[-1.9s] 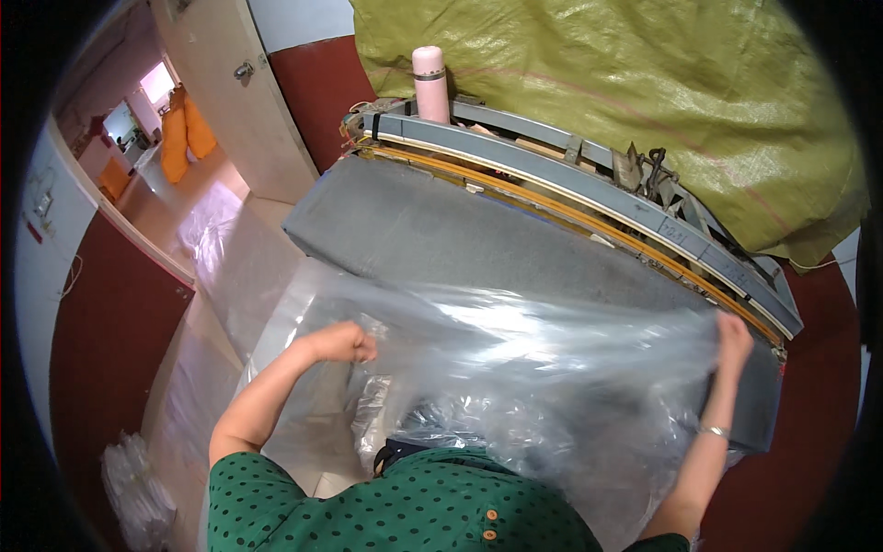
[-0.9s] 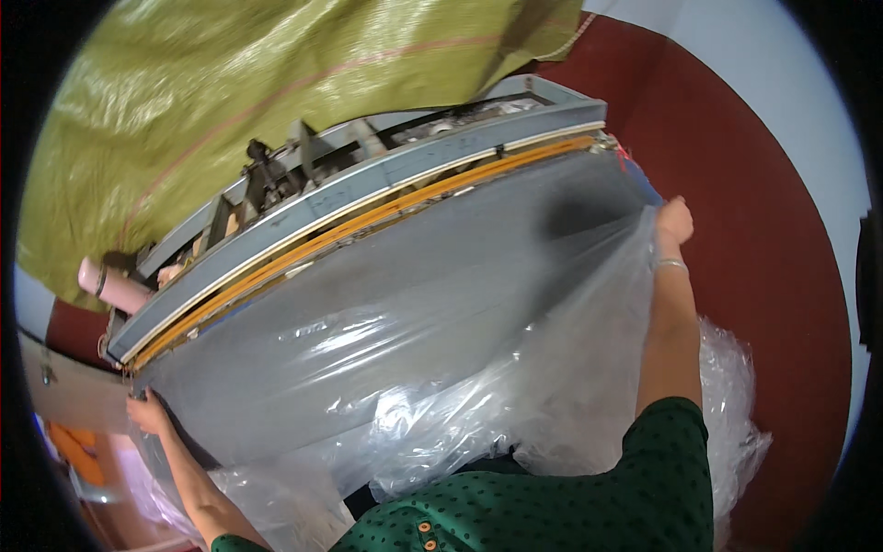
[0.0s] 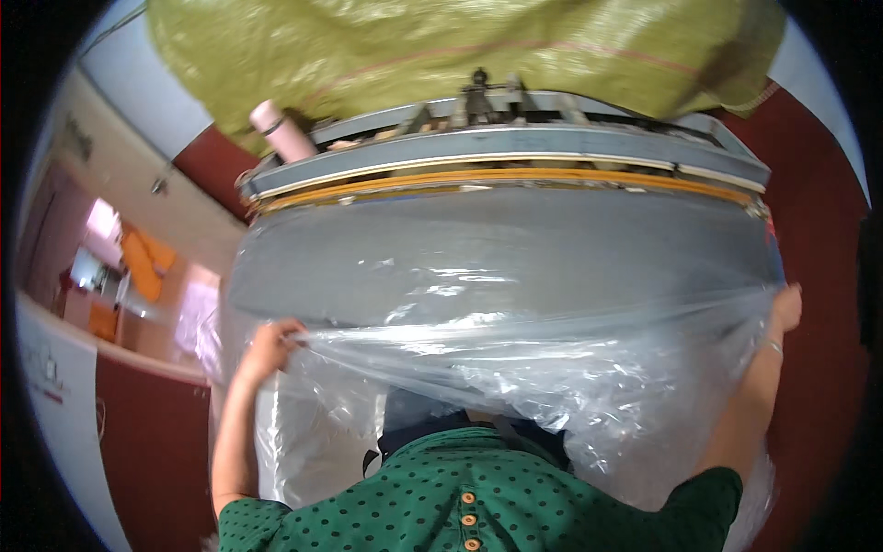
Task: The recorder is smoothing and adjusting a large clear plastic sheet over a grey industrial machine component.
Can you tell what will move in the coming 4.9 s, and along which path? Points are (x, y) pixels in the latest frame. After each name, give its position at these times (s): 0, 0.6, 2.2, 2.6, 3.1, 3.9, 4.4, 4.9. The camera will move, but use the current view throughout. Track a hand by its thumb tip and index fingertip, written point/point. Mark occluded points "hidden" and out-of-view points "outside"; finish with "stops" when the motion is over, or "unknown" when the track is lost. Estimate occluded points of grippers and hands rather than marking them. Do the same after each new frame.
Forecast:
large clear plastic sheet: (510, 359) (463, 313) (511, 281) (496, 283) (400, 282) (472, 305) (469, 292) (508, 314)
left hand: (295, 348)/(301, 338) (351, 289)/(344, 254) (284, 202)/(288, 211) (280, 209)/(280, 214) (238, 231)/(235, 229) (393, 299)/(390, 272) (277, 196)/(233, 190) (360, 231)/(353, 216)
right hand: (786, 284)/(789, 288) (783, 282)/(788, 283) (738, 197)/(740, 205) (755, 204)/(758, 207) (490, 160)/(497, 138) (739, 261)/(744, 272) (755, 269)/(759, 278) (755, 264)/(760, 273)

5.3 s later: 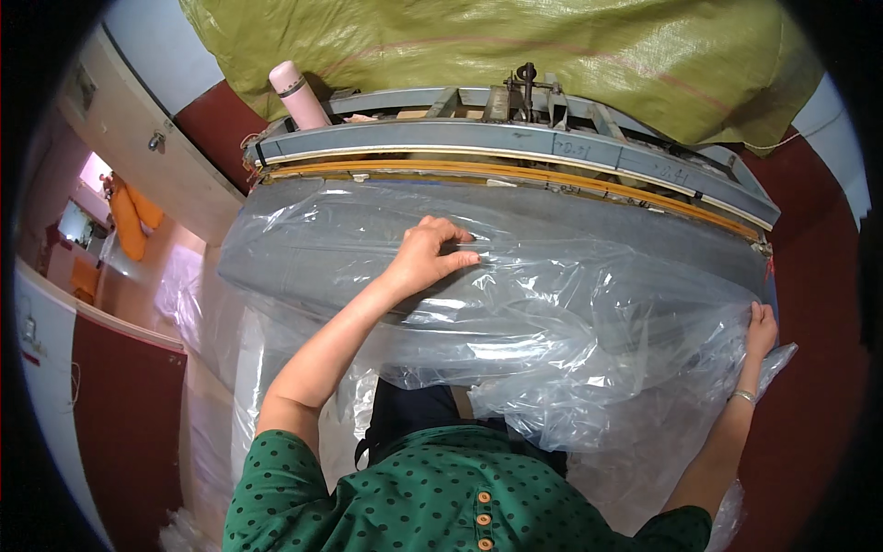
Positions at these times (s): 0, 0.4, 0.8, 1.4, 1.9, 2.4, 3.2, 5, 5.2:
large clear plastic sheet: (510, 317) (514, 314) (515, 305) (517, 293) (511, 295) (525, 310) (441, 347) (471, 316) (518, 355)
left hand: (471, 250)/(465, 238) (471, 214)/(462, 214) (457, 188)/(455, 186) (368, 163)/(366, 170) (330, 169)/(330, 170) (446, 188)/(444, 199) (412, 231)/(384, 240) (262, 258)/(260, 254) (349, 248)/(359, 256)
right hand: (756, 303)/(759, 312) (765, 309)/(762, 313) (783, 308)/(778, 307) (705, 212)/(706, 221) (710, 216)/(713, 218) (794, 294)/(801, 294) (416, 233)/(418, 238) (774, 312)/(777, 315) (767, 302)/(767, 306)

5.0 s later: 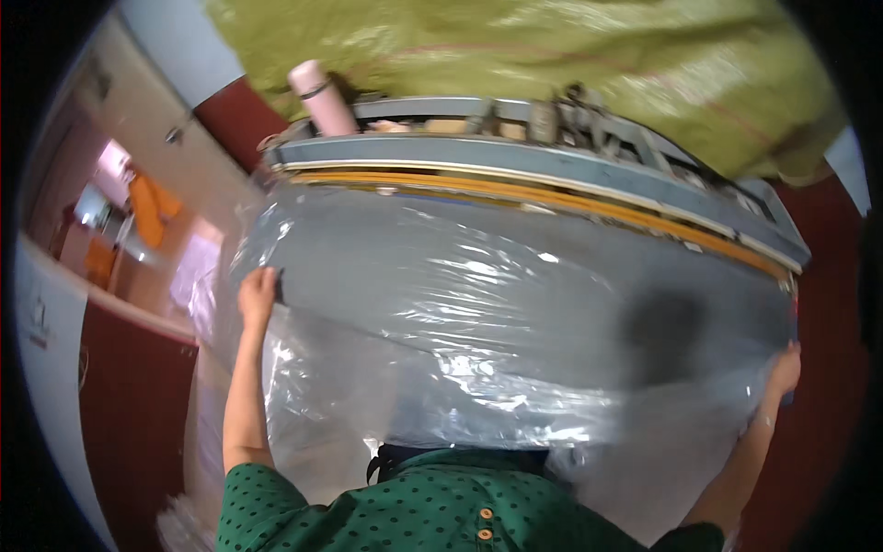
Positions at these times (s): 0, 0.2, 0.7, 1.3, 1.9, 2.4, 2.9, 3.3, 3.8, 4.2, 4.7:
large clear plastic sheet: (490, 345) (533, 376) (571, 375) (583, 388) (456, 406) (472, 353) (466, 338) (476, 341) (490, 348) (536, 333) (549, 324)
left hand: (274, 269)/(272, 265) (365, 274)/(375, 280) (650, 493)/(663, 476) (611, 536)/(631, 534) (116, 323)/(120, 296) (294, 275)/(298, 239) (352, 232)/(345, 213) (381, 220)/(373, 221) (395, 223)/(390, 218) (334, 188)/(335, 193) (327, 175)/(327, 185)
right hand: (789, 345)/(792, 347) (784, 335)/(784, 338) (785, 334)/(783, 343) (783, 332)/(782, 337) (787, 332)/(788, 339) (787, 331)/(787, 338) (786, 332)/(788, 336) (803, 354)/(798, 350) (804, 385)/(802, 379) (796, 301)/(795, 300) (769, 261)/(769, 269)

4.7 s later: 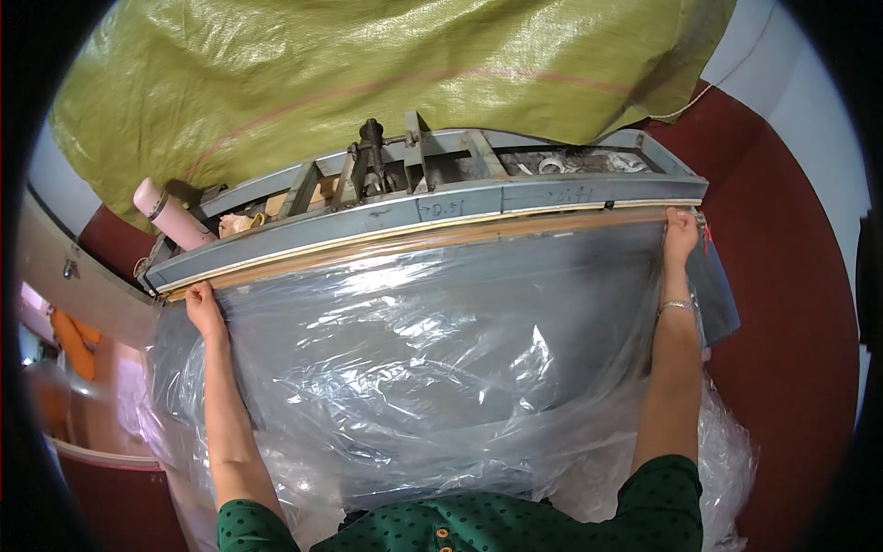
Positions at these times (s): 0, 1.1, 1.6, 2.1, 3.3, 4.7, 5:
large clear plastic sheet: (441, 366) (438, 359) (422, 365) (318, 419) (377, 438) (398, 425) (404, 423)
left hand: (203, 280)/(206, 289) (199, 284)/(193, 289) (195, 291)/(196, 293) (156, 349)/(149, 346) (175, 432)/(180, 435) (260, 426)/(245, 401) (258, 412)/(249, 398)
right hand: (671, 207)/(673, 214) (676, 210)/(685, 211) (687, 198)/(691, 200) (375, 292)/(386, 284) (674, 284)/(679, 293) stops

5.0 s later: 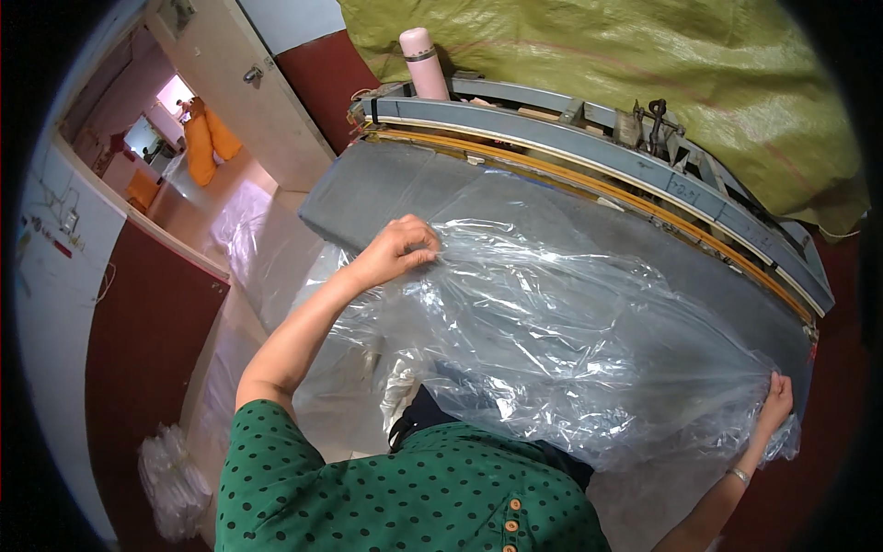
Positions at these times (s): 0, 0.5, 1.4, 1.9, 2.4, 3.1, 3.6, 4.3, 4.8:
large clear plastic sheet: (552, 345) (569, 324) (607, 314) (602, 312) (596, 310) (575, 323) (542, 348) (517, 280) (536, 295)
left hand: (436, 261)/(435, 245) (498, 181)/(494, 181) (475, 128)/(481, 133) (453, 143)/(452, 151) (426, 145)/(425, 144) (511, 216)/(523, 220) (509, 288)/(509, 244) (276, 158)/(258, 151) (353, 173)/(340, 168)
right hand: (777, 374)/(777, 383) (780, 396)/(778, 406) (815, 368)/(812, 366) (784, 292)/(781, 300) (787, 295)/(785, 300) (788, 346)/(791, 341) (591, 226)/(586, 235) (817, 369)/(815, 370) (804, 397)/(802, 406)

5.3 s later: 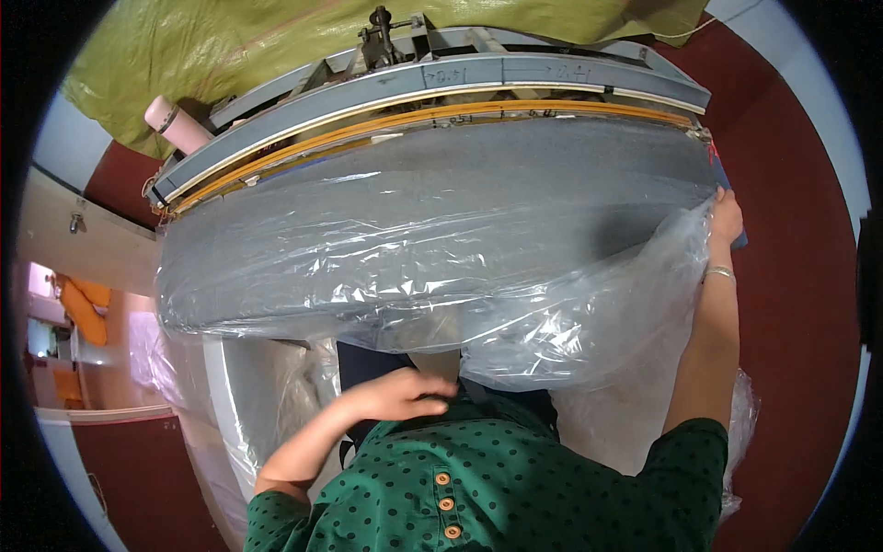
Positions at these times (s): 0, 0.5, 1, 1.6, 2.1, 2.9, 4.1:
large clear plastic sheet: (462, 283) (511, 312) (505, 309) (490, 321) (366, 321) (337, 304) (399, 290)
left hand: (443, 414)/(453, 392) (435, 526)/(466, 518) (490, 316)/(484, 313) (365, 386)/(372, 356) (98, 341)/(98, 330) (96, 292)/(98, 294) (257, 234)/(254, 227)
right hand: (721, 188)/(726, 200) (724, 196)/(728, 205) (723, 193)/(727, 203) (713, 186)/(716, 193) (716, 186)/(719, 190) (717, 187)/(719, 193) (776, 223)/(773, 218)

